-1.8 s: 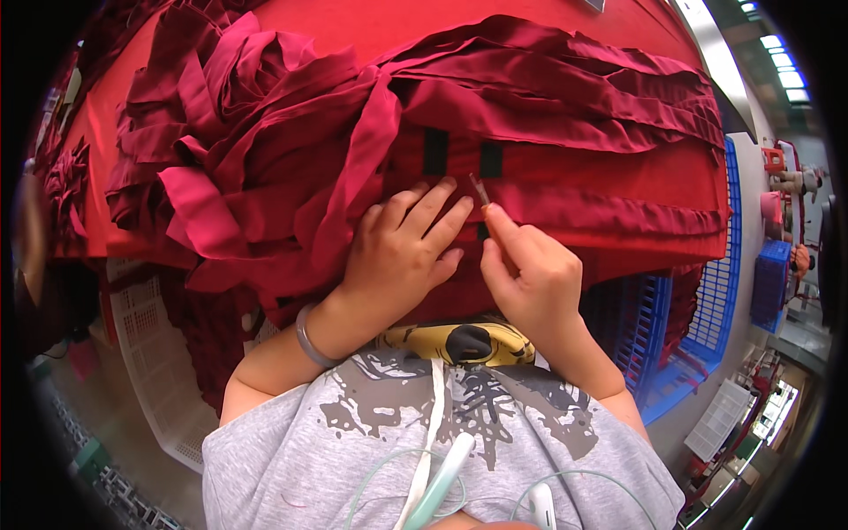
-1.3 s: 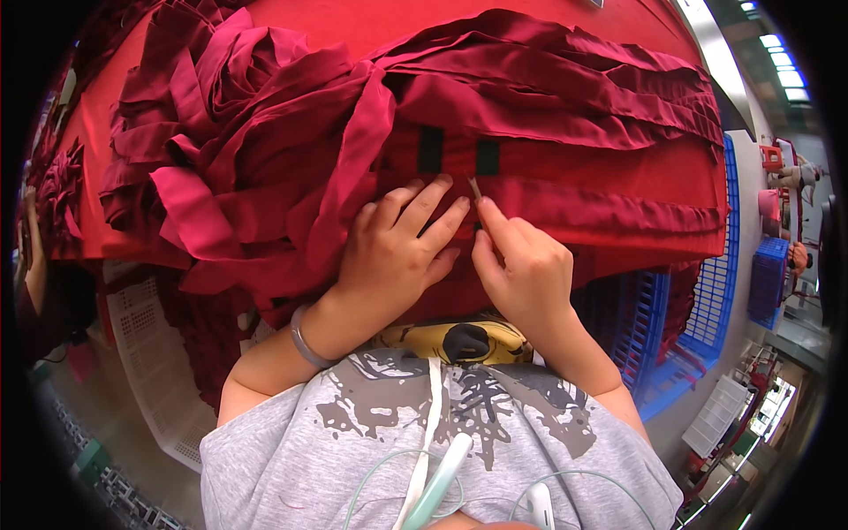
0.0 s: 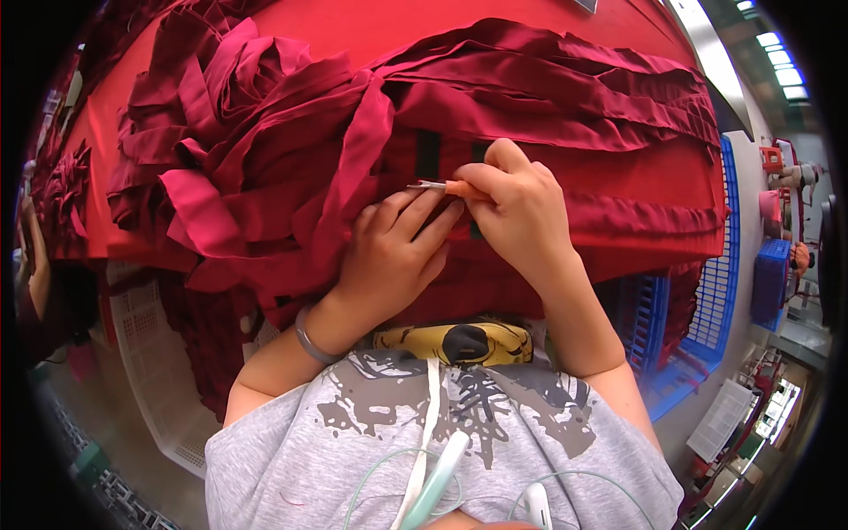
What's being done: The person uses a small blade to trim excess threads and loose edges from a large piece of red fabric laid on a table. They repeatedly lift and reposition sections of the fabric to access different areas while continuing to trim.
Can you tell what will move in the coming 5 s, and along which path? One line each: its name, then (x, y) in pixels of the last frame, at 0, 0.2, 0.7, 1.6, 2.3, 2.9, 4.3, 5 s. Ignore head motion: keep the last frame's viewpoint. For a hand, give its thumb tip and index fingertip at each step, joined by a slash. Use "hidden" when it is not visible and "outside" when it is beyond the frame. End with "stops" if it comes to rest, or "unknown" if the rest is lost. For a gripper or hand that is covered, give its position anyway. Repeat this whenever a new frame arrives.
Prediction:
orange-handled seam ripper: (450, 187) (479, 195) (725, 390) (615, 235) hidden hidden (480, 229) (497, 226)
dark red fabric strip: (583, 212) (584, 215) (450, 275) hidden hidden hidden hidden hidden
dark red fabric strip: hidden hidden hidden (576, 163) (525, 236) (487, 226) (526, 224) (472, 218)
left hand: (439, 248)/(456, 205) (455, 238)/(452, 193) (234, 240)/(222, 246) (487, 212)/(479, 195) (350, 201)/(339, 199) (260, 174)/(231, 145) (446, 281)/(466, 226) (450, 275)/(454, 218)
right hand: (473, 191)/(471, 170) (470, 205)/(475, 199) (719, 415)/(658, 449) (586, 228)/(560, 212) (749, 254)/(742, 230) (725, 235)/(728, 236) (486, 255)/(488, 218) (496, 248)/(508, 205)

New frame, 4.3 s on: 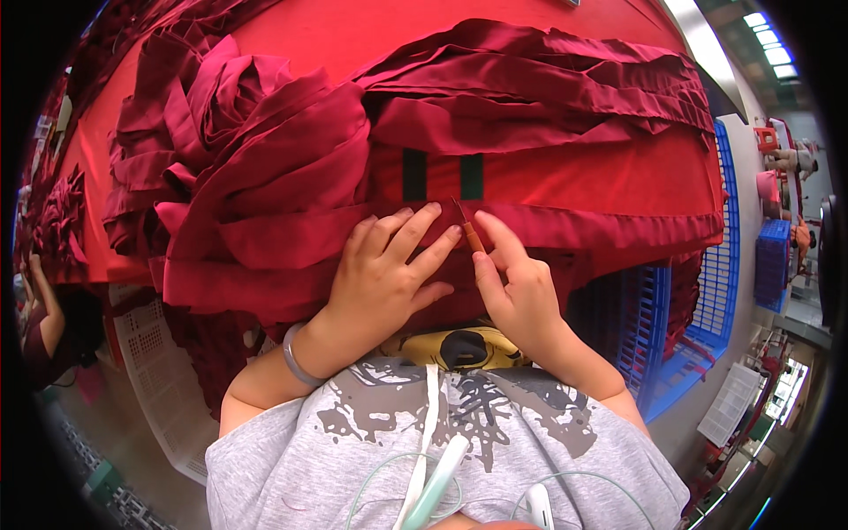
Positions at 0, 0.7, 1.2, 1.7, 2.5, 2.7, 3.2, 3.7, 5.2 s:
orange-handled seam ripper: (470, 233) (486, 230) (446, 219) (466, 206) (484, 229) (482, 227) (454, 246) (437, 222) (669, 252)
dark red fabric strip: (517, 225) (461, 223) (500, 221) (504, 218) (507, 218) (509, 218) (490, 220) (489, 217) hidden
left hand: (440, 287)/(456, 231) (443, 281)/(443, 224) (436, 269)/(435, 224) (436, 274)/(445, 225) (441, 212)/(435, 182) (441, 206)/(436, 192) (418, 202)/(416, 194) (419, 206)/(418, 199) (448, 176)/(456, 149)
right hand: (477, 259)/(477, 221) (487, 252)/(496, 209) (455, 260)/(457, 223) (471, 253)/(475, 214) (485, 257)/(486, 222) (484, 257)/(485, 223) (463, 275)/(460, 240) (448, 255)/(450, 219) (641, 232)/(635, 269)

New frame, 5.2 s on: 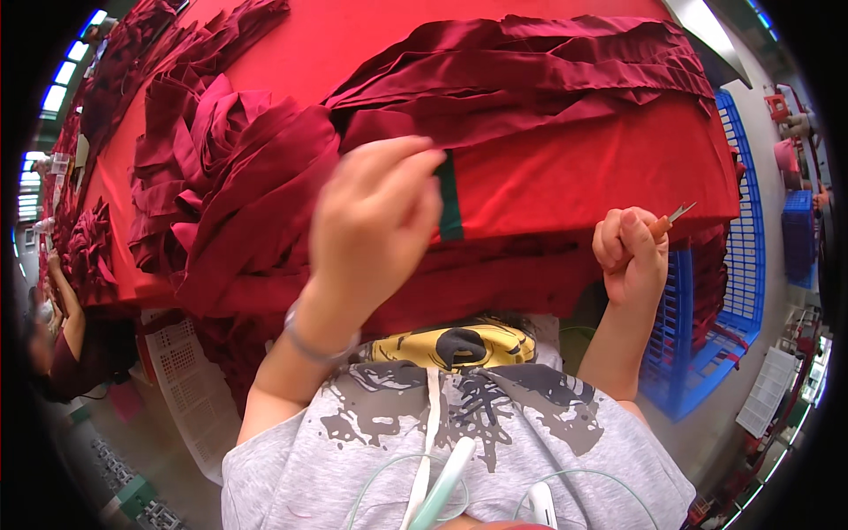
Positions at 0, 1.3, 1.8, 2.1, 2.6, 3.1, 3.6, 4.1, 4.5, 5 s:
orange-handled seam ripper: (664, 224) (745, 186) hidden hidden hidden hidden (451, 221) (452, 219) (452, 225) (434, 226)
dark red fabric strip: hidden (491, 200) (481, 194) (513, 194) (534, 202) (513, 205) (484, 213) (481, 213) (481, 214) (471, 215)
left hand: (409, 176)/(413, 150) (286, 231)/(262, 231) (201, 228)/(178, 201) (336, 237)/(351, 208) (382, 230)/(374, 218) (399, 259)/(407, 220) (423, 264)/(434, 219) (428, 266)/(438, 220) (425, 264)/(439, 219) (411, 262)/(420, 213)
right hand: (628, 206)/(629, 247) (758, 175)/(756, 164) (753, 173)/(749, 182) (738, 174)/(731, 190) (728, 189)/(731, 197) (668, 167)/(671, 155) (467, 263)/(460, 228) (467, 257)/(459, 229) (469, 261)/(458, 231) (454, 263)/(443, 233)

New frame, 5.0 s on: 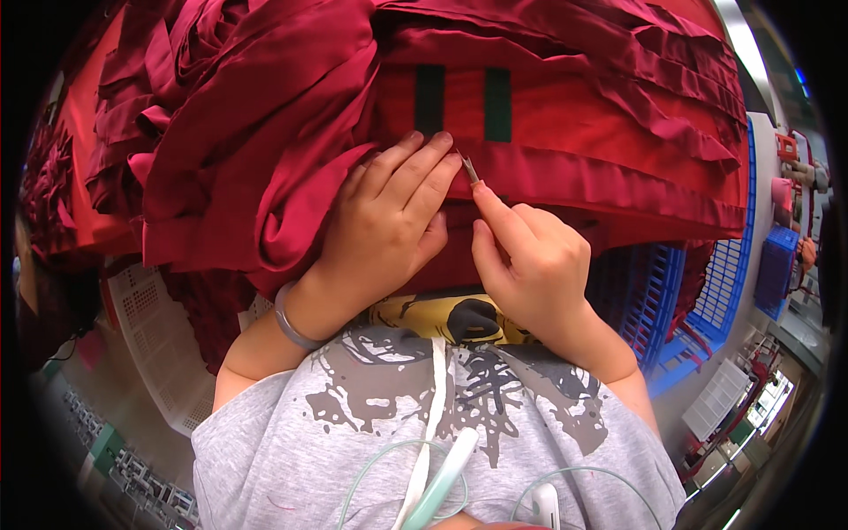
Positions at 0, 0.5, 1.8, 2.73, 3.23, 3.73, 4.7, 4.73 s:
orange-handled seam ripper: (473, 176) (489, 153) (514, 117) (673, 219) (649, 233) hidden hidden hidden
dark red fabric strip: (517, 172) (534, 171) (492, 166) hidden hidden hidden hidden hidden
dark red fabric strip: hidden hidden hidden hidden (573, 105) (560, 184) (514, 177) (514, 180)
left hand: (431, 212)/(457, 158) (427, 212)/(459, 161) (427, 213)/(469, 172) (276, 83)/(267, 29) (481, 129)/(502, 85) (301, 195)/(300, 178) (329, 158)/(331, 148) (339, 155)/(349, 138)
right hand: (488, 223)/(484, 186) (495, 209)/(493, 171) (516, 153)/(518, 117) (649, 170)/(651, 211) (612, 207)/(603, 244) (745, 196)/(745, 167) (744, 203)/(740, 198) (749, 207)/(746, 201)

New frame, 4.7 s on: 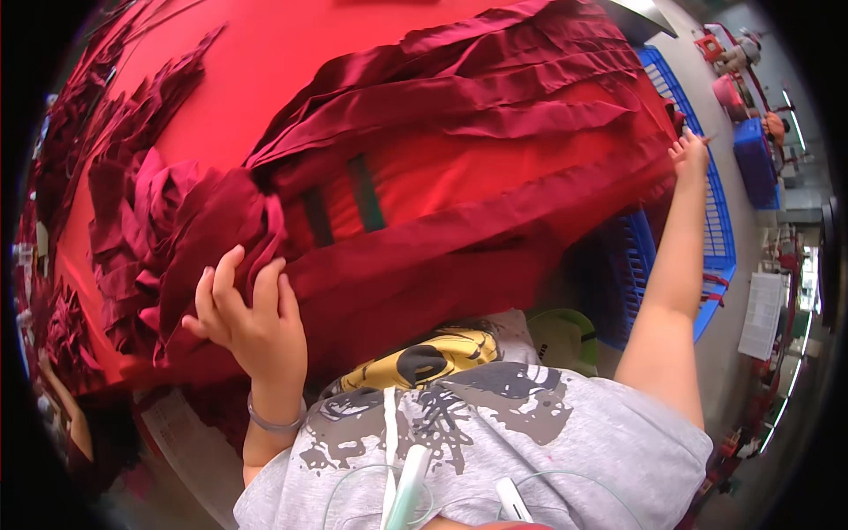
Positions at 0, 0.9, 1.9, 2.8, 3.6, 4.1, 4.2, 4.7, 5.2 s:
orange-handled seam ripper: hidden hidden (393, 255) (382, 263) (390, 261) (400, 228) (397, 222) (394, 215) (369, 240)
dark red fabric strip: (464, 225) (427, 237) (424, 240) hidden (417, 242) (403, 248) (399, 250) (390, 251) (372, 262)
left hand: (277, 277)/(277, 264) (353, 293)/(358, 277) (391, 302)/(386, 261) unknown
right hand: (686, 131)/(681, 128) (531, 166)/(542, 134) (421, 292)/(403, 263) (411, 299)/(392, 273) (416, 293)/(397, 264) (418, 252)/(402, 215) (410, 242)/(394, 210) (395, 234)/(395, 222) (377, 242)/(381, 237)

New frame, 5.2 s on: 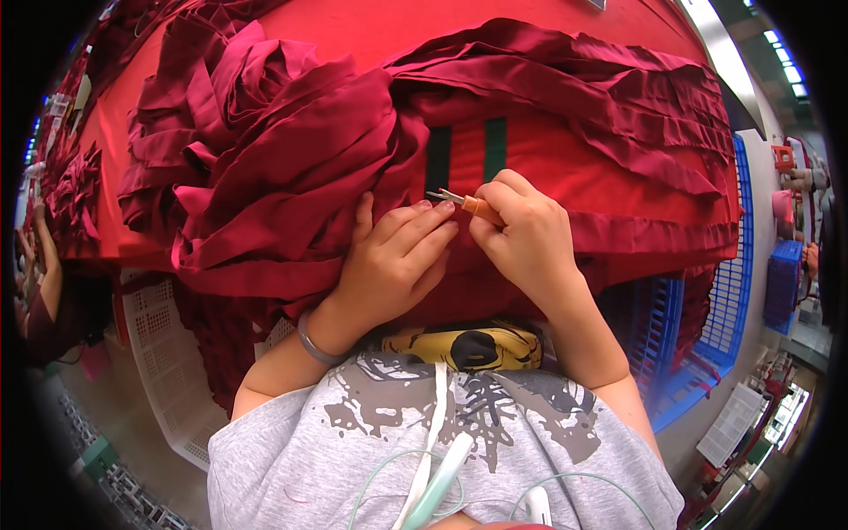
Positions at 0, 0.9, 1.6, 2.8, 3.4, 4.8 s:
orange-handled seam ripper: (473, 205) (591, 192) (650, 231) (751, 277) hidden hidden
dark red fabric strip: (464, 228) (499, 235) hidden hidden hidden hidden
dark red fabric strip: hidden hidden hidden (621, 266) (482, 257) (508, 290)
left hand: (438, 252)/(449, 226) (449, 247)/(459, 214) (235, 127)/(214, 83) (380, 232)/(358, 231) (372, 246)/(340, 236) (244, 111)/(228, 142)
right hand: (480, 210)/(487, 207) (556, 195)/(541, 216) (622, 223)/(604, 229) (752, 241)/(748, 250) (729, 249)/(725, 247) (685, 415)/(675, 414)

